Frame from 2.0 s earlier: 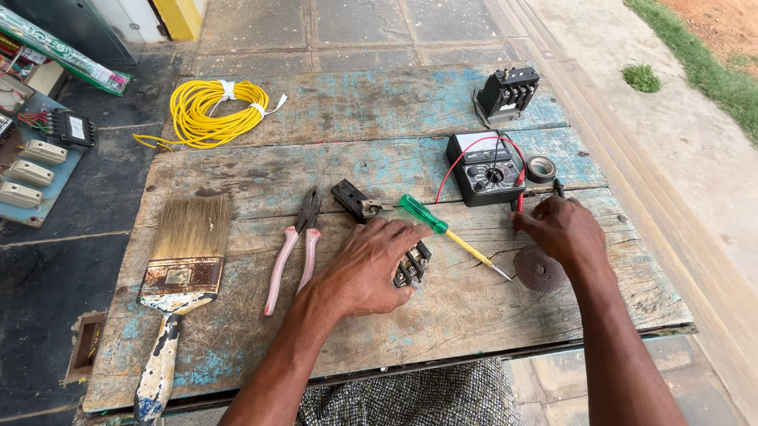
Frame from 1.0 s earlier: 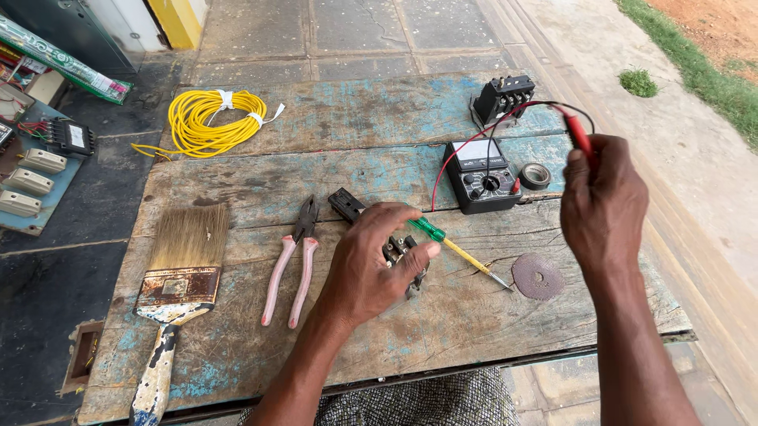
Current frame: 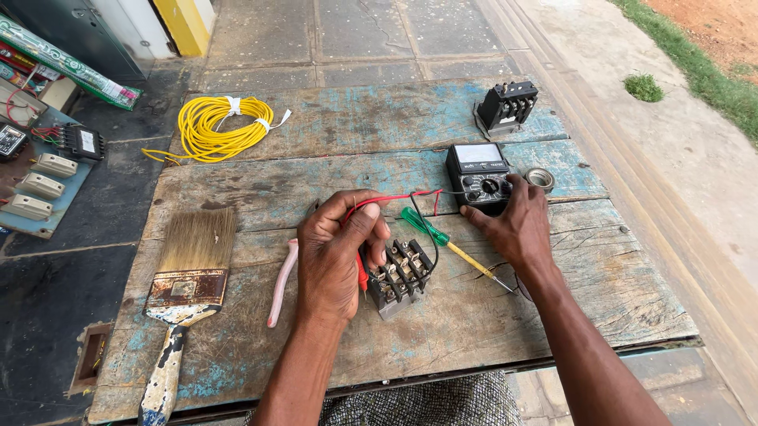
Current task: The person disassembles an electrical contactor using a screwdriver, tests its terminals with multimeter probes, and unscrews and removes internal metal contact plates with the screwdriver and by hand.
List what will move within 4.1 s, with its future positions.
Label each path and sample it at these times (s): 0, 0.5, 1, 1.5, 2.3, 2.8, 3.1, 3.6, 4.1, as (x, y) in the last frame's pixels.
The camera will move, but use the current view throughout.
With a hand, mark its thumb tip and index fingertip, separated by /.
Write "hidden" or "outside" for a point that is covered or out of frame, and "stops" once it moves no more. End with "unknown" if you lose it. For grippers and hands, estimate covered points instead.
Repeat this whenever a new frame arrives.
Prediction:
red multimeter probe: (361, 272) (348, 247) (357, 263) (317, 291) (334, 312) (302, 289) (298, 287) hidden hidden
black multimeter probe: (365, 254) (350, 230) (359, 244) (327, 285) (344, 307) (357, 325) (357, 325) (384, 313) (404, 313)
left hand: (373, 207)/(383, 202) (344, 184)/(355, 178) (356, 198)/(373, 202) (354, 233)/(354, 237) (353, 266)/(354, 272) (330, 216)/(333, 220) (405, 214)/(405, 182) (434, 199)/(429, 208) (435, 199)/(438, 219)
right hand: (463, 213)/(515, 178) (475, 204)/(505, 192) (511, 198)/(526, 189) (467, 179)/(466, 170) (433, 208)/(453, 194) (434, 210)/(452, 225) (470, 212)/(469, 203) (588, 163)/(572, 163) (502, 188)/(513, 179)

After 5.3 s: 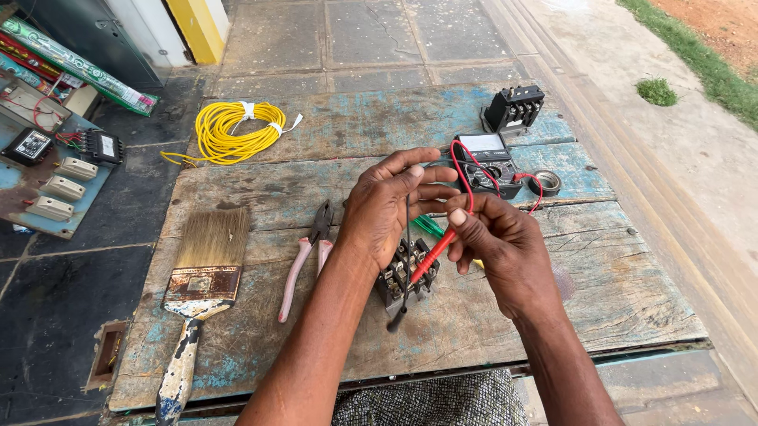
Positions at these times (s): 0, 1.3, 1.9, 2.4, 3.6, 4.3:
red multimeter probe: (434, 254) (399, 282) (438, 244) (568, 276) (453, 327) (455, 414)
black multimeter probe: (398, 316) (479, 297) (440, 311) (431, 315) (502, 248) (454, 234)
left hand: (421, 164)/(439, 152) (388, 176)/(402, 184) (450, 199)/(469, 220) (470, 223)/(452, 207) (384, 228)/(422, 244) (496, 343)/(499, 364)
right hand: (457, 215)/(449, 212) (583, 176)/(572, 184) (521, 174)/(513, 199) (551, 130)/(518, 157) (632, 134)/(610, 138) (453, 115)/(451, 91)

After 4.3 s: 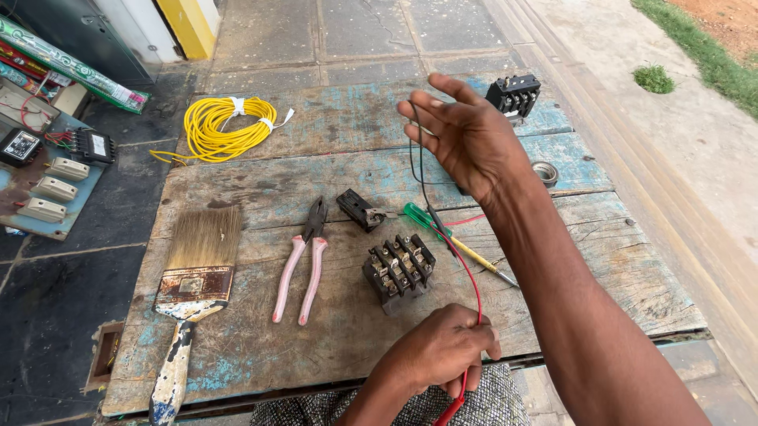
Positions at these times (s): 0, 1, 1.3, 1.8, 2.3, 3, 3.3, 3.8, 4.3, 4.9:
black contactor with exposed metal contacts: (399, 271) (399, 271) (415, 252) (418, 277) (418, 277) (418, 277) (418, 277) (412, 275) (436, 270) (403, 252)
red multimeter probe: (450, 411) (483, 213) (465, 203) (483, 217) (473, 214) (553, 175) (528, 234) (473, 257) (498, 243) (427, 207)
black multimeter probe: (442, 231) (450, 220) (440, 197) (440, 210) (429, 206) (373, 208) (353, 258) (372, 257) (388, 281) (367, 288)
left hand: (490, 339)/(494, 359) (424, 186)/(430, 210) (435, 260)/(388, 204) (416, 237)/(410, 220) (394, 203)/(384, 189) (347, 207)/(352, 210) (350, 248)/(347, 260) (376, 261)/(371, 270) (384, 272)/(396, 252) (360, 274)/(363, 275)
right hand: (444, 108)/(442, 84) (480, 215)/(475, 212) (451, 211)/(462, 213) (455, 223)/(450, 218) (454, 214)/(450, 194) (527, 179)/(516, 186) (514, 217)/(501, 226) (442, 264)/(441, 253) (485, 243)/(471, 244) (421, 210)/(410, 209)

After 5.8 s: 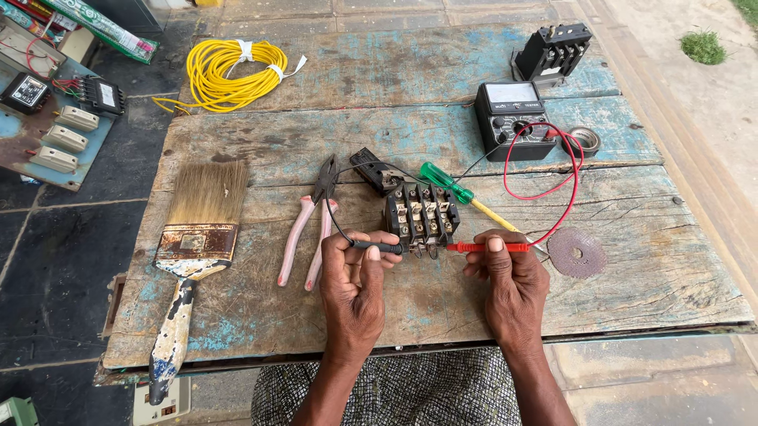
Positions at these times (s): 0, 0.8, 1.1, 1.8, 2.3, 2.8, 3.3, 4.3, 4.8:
red multimeter probe: (488, 247) (486, 250) (487, 249) (487, 250) (484, 252) (495, 250) (490, 251) (487, 252) (511, 249)
left hand: (375, 251)/(371, 240) (377, 252)/(372, 240) (378, 253)/(374, 240) (390, 261)/(380, 234) stops
right hand: (495, 241)/(478, 241) (495, 242)/(477, 244) (494, 242)/(477, 245) (491, 245)/(476, 247) (485, 246)/(472, 247) (508, 244)/(487, 246) (496, 246)/(480, 248) (490, 246)/(475, 249) (524, 247)/(504, 239)

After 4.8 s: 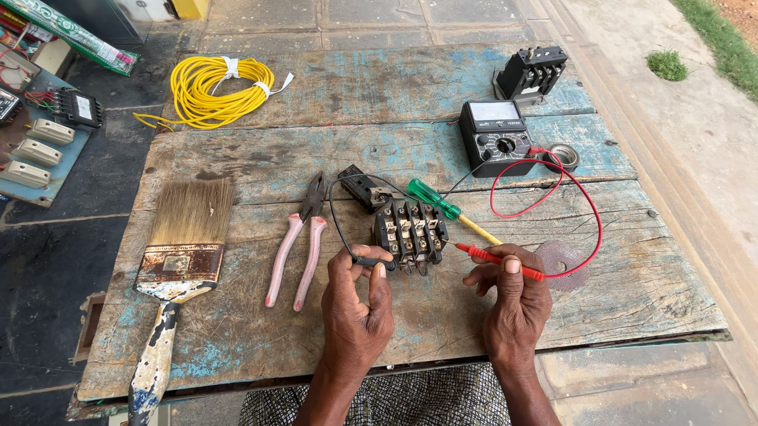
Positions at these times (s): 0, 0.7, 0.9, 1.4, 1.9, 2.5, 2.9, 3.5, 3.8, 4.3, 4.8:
black contactor with exposed metal contacts: (411, 232) (411, 232) (411, 232) (411, 232) (410, 233) (419, 237) (422, 255) (398, 261) (399, 274) stops
red multimeter probe: (499, 262) (495, 260) (522, 278) (467, 283) (574, 114) (577, 171) stops
black multimeter probe: (374, 263) (376, 261) (372, 256) (470, 212) (573, 87) (544, 119) stops
green-handled screwdriver: (461, 217) (461, 217) (461, 217) hidden hidden (457, 218) (518, 206) (525, 184) (463, 157) (447, 168) (447, 170)
left hand: (380, 272)/(369, 246) (382, 271)/(369, 247) (382, 262)/(369, 234) (482, 219)/(479, 196) (412, 231)/(376, 182) (447, 256)/(384, 191) (452, 304)/(398, 202) (394, 306)/(415, 222) (432, 234)/(430, 219) stops
right hand: (511, 259)/(491, 251) (513, 258)/(493, 252) (538, 261)/(511, 263) (483, 235)/(466, 215) (555, 100)/(556, 87) (461, 223)/(470, 216) (524, 178)/(502, 182) (627, 103)/(533, 142) (546, 65)/(463, 127) (534, 71)/(441, 146) (534, 77)/(459, 176)

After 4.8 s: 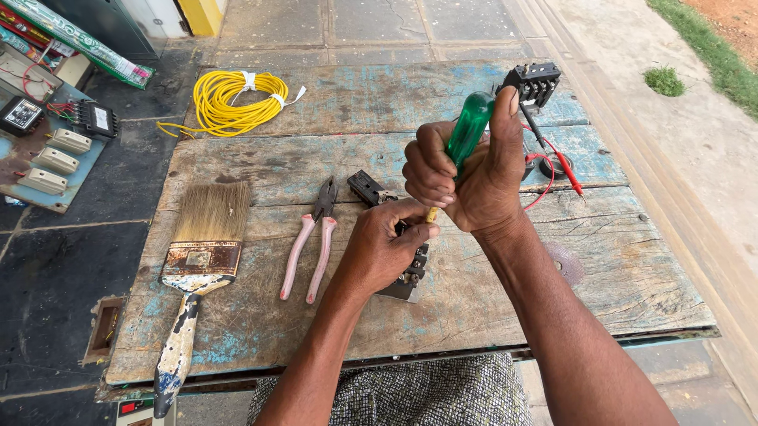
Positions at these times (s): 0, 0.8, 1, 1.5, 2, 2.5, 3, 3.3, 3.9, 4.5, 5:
green-handled screwdriver: (450, 172) (457, 176) (453, 175) (448, 173) (440, 180) (444, 186) (448, 185) (443, 182) (431, 173) (416, 197) (412, 199)
left hand: (436, 231)/(432, 220) (441, 214)/(448, 209) (449, 214)/(433, 215) (447, 218)/(429, 219) (444, 217)/(440, 215) (448, 217)/(443, 209) (444, 222)/(451, 199) (449, 215)/(438, 206) (433, 204)/(438, 203) (400, 226)/(404, 223) (399, 226)/(402, 223)
right hand: (526, 93)/(461, 179) (518, 75)/(449, 145) (509, 91)/(450, 123) (500, 82)/(452, 117) (486, 65)/(438, 123) (503, 70)/(447, 127) (527, 64)/(455, 121) (506, 77)/(449, 123) (509, 64)/(454, 103) (439, 252)/(415, 236) (440, 251)/(422, 234)

